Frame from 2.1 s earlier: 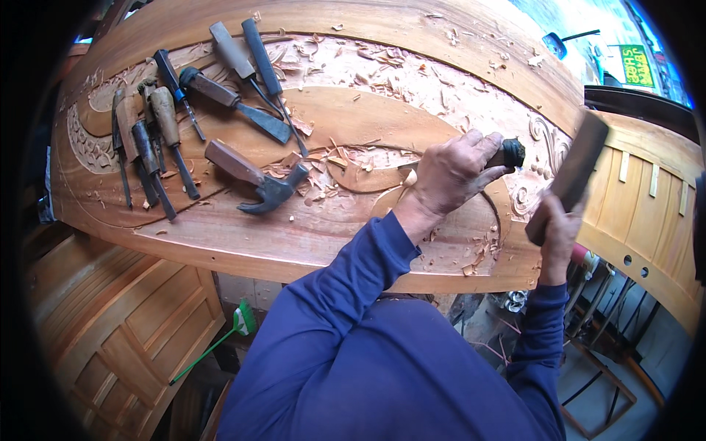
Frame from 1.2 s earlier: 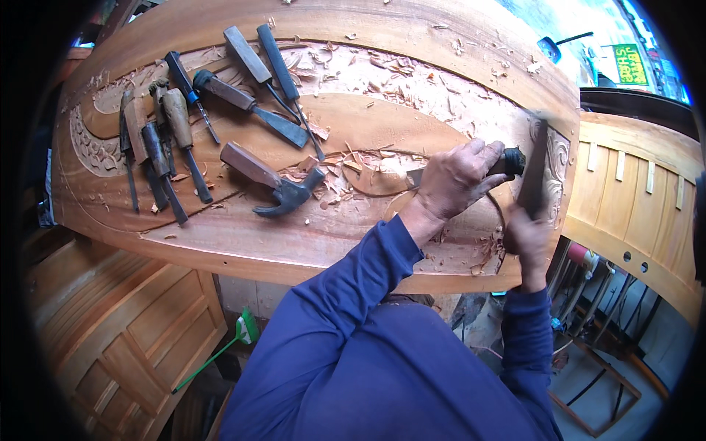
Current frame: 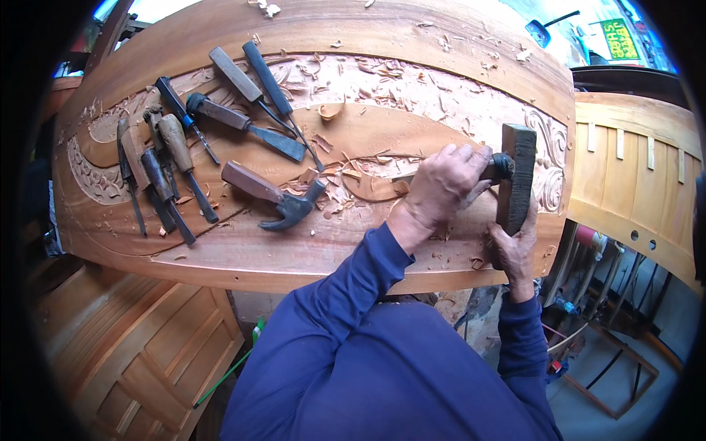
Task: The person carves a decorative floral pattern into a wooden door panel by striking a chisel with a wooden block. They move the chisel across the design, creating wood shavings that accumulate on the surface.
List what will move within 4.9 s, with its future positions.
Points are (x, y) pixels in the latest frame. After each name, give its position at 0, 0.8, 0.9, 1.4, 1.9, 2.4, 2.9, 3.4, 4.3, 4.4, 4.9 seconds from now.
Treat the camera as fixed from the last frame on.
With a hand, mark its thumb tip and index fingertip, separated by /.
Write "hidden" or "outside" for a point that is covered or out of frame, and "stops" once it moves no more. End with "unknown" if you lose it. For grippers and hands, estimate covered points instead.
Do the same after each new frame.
dark wooden striking block: (514, 187) (584, 203) (552, 198) (511, 194) (564, 201) (550, 210) (497, 211) (536, 223) (522, 227) stops
carving chisel with dark wrapped cap: (458, 173) (455, 175) (457, 177) (452, 177) (449, 178) (450, 180) (443, 183) (509, 282) (223, 195) (225, 195) (213, 211)
claw hammer: (272, 195) (272, 195) (272, 195) (272, 195) (272, 195) (272, 195) (272, 195) (272, 195) (243, 207) (245, 208) (233, 224)
left hand: (489, 180)/(489, 145) (481, 168)/(481, 161) (482, 169)/(483, 161) (476, 166)/(479, 156) (475, 169)/(480, 156) (473, 176)/(472, 168) (469, 181)/(471, 170) (538, 291)/(539, 288) (236, 195)/(221, 182) (234, 194)/(221, 182) (228, 207)/(209, 194)
right hand: (492, 225)/(524, 188) (550, 206)/(573, 194) (533, 214)/(559, 200) (499, 228)/(529, 193) (534, 216)/(560, 197) (527, 220)/(558, 212) (476, 246)/(512, 208) (504, 245)/(528, 230) (503, 240)/(519, 220) stops

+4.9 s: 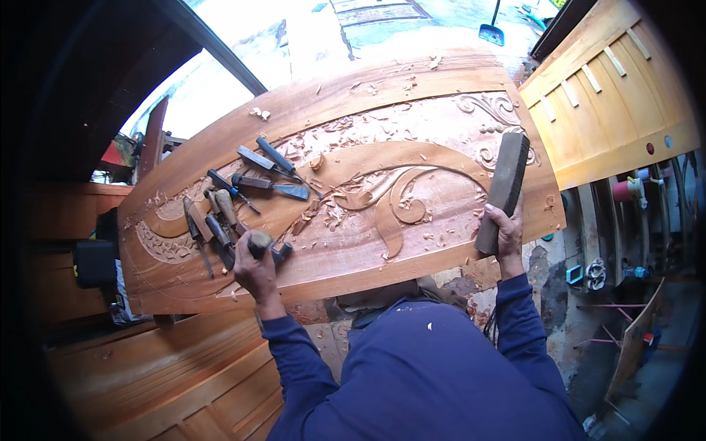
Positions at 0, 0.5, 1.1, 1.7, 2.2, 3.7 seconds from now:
dark wooden striking block: (503, 190) (508, 193) (511, 192) (509, 191) (510, 166) (325, 108)
carving chisel with dark wrapped cap: (259, 244) (323, 225) (333, 261) (288, 185) (324, 146) (322, 155)
claw hammer: (276, 255) (261, 250) stops
left hand: (270, 242)/(255, 231) (333, 230)/(321, 210) (349, 262)/(356, 222) (277, 171)/(274, 162) (312, 110)/(333, 113) (327, 120)/(331, 126)
right hand: (489, 207)/(500, 189) (497, 211)/(505, 196) (500, 213)/(508, 196) (500, 211)/(508, 194) (482, 210)/(515, 172) (356, 106)/(332, 87)

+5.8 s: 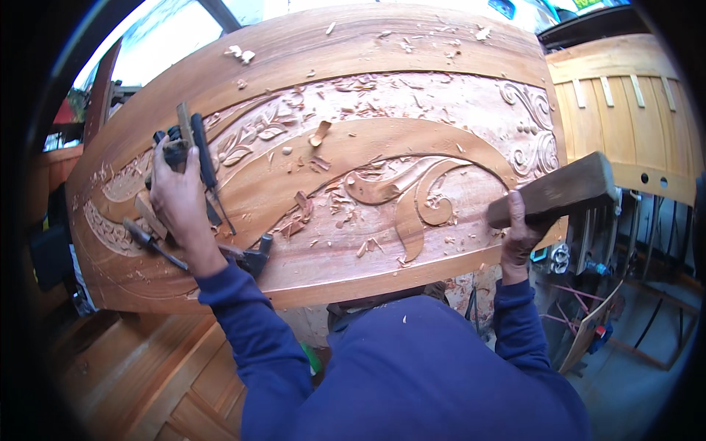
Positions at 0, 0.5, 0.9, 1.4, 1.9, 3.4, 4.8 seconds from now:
dark wooden striking block: (555, 194) (547, 169) (559, 155) (556, 100) (559, 107) (394, 65) (421, 24)
carving chisel with dark wrapped cap: (180, 160) (354, 256) (272, 192) (330, 116) (354, 112) (362, 122) (363, 118)
claw hammer: (240, 257) (227, 253) stops
chisel with square gray handle: (186, 127) (192, 148) stops
black chisel with blue band: (161, 140) (180, 176) stops
left hand: (190, 149)/(167, 140) (357, 257)/(359, 217) (284, 186)/(256, 163) (341, 117)/(329, 84) (363, 114)/(358, 78) (373, 115)/(369, 84) (370, 119)/(365, 88)
right hand: (516, 194)/(549, 184) (500, 191)/(515, 184) (506, 191)/(524, 174) (487, 160)/(522, 118) (504, 146)/(532, 109) (434, 87)/(424, 42) (433, 67)/(426, 24)

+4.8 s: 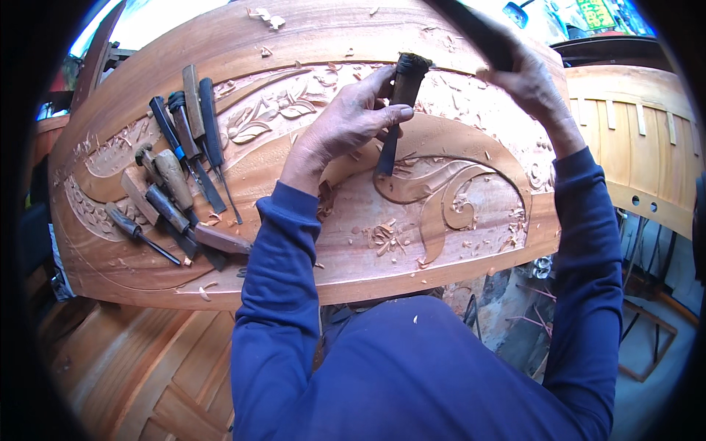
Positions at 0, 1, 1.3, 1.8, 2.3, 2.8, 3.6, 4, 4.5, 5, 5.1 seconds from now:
dark wooden striking block: (472, 26) (370, 47) (446, 7) (330, 66) (288, 39) outside (202, 77) (213, 102) (196, 137) (186, 121) (194, 129)
carving chisel with dark wrapped cap: (399, 110) (362, 118) (364, 118) (346, 133) (339, 139) (342, 145) (337, 162) (340, 168) (340, 176) (334, 183) (339, 182)
left hand: (412, 114)/(403, 79) (380, 114)/(365, 86) (379, 117)/(360, 89) (352, 126)/(330, 106) (353, 138)/(331, 121) (355, 150)/(328, 134) (355, 165)/(321, 152) (358, 173)/(318, 161) (357, 176)/(321, 168) (351, 180)/(324, 180) (352, 179)/(327, 178)
right hand: (476, 72)/(476, 28) (443, 44)/(412, 4) (426, 8)/outside (395, 46)/(323, 36) (365, 22)/(293, 4) (357, 13)/outside (295, 57)/(218, 56) (298, 67)/(209, 65) (283, 93)/(216, 108) (232, 104)/(156, 103) unknown

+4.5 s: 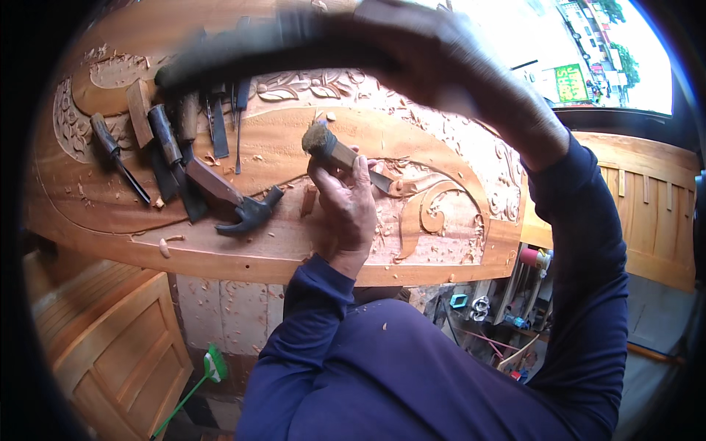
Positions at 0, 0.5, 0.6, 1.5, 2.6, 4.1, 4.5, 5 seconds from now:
dark wooden striking block: (276, 53) (295, 30) (296, 40) (316, 160) (510, 227) (532, 198) (494, 177) (512, 176)
carving chisel with dark wrapped cap: (345, 158) (337, 163) (343, 162) (354, 173) (428, 272) (456, 175) stops
left hand: (361, 160)/(330, 146) (354, 163)/(328, 158) (357, 161)/(332, 157) (363, 169)/(337, 166) (437, 277)/(434, 249) (487, 179)/(478, 150) stops
right hand: (362, 57)/(317, 38) (333, 41)/outside (310, 26)/outside (357, 109)/(291, 125) (488, 246)/(505, 228) (514, 214)/(525, 201) (484, 212)/(501, 183) (487, 200)/(504, 179)

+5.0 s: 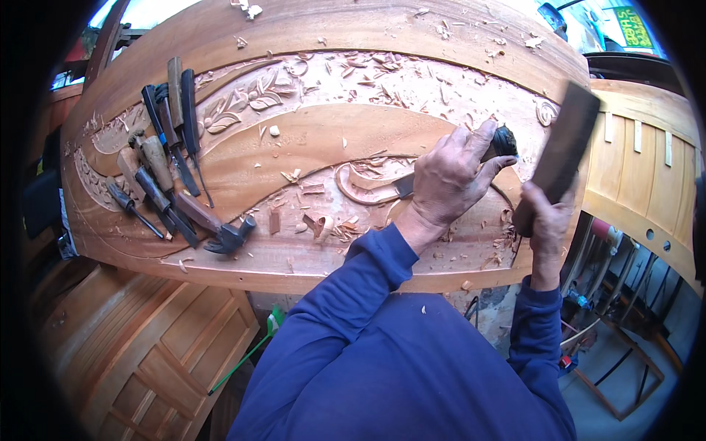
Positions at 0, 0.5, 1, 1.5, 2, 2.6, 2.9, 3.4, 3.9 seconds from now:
dark wooden striking block: (560, 154) (531, 152) (565, 160) (519, 157) (514, 178) (502, 203) (505, 215) (534, 226) (543, 241)
carving chisel with dark wrapped cap: (463, 161) (458, 167) (455, 168) (452, 172) (447, 183) (431, 203) (378, 284) (443, 234) (452, 187)
left hand: (505, 164)/(493, 123) (503, 173)/(490, 129) (500, 176)/(487, 130) (495, 181)/(484, 137) (493, 197)/(489, 154) (479, 240)/(485, 195) (426, 307)/(431, 259) (481, 271)/(480, 232) (503, 213)/(488, 181)
right hand: (524, 190)/(551, 157) (513, 200)/(541, 158) (520, 193)/(545, 162) (503, 207)/(533, 167) (495, 223)/(528, 184) (476, 250)/(513, 211) (479, 254)/(522, 220) (501, 256)/(537, 226) (512, 263)/(538, 242)

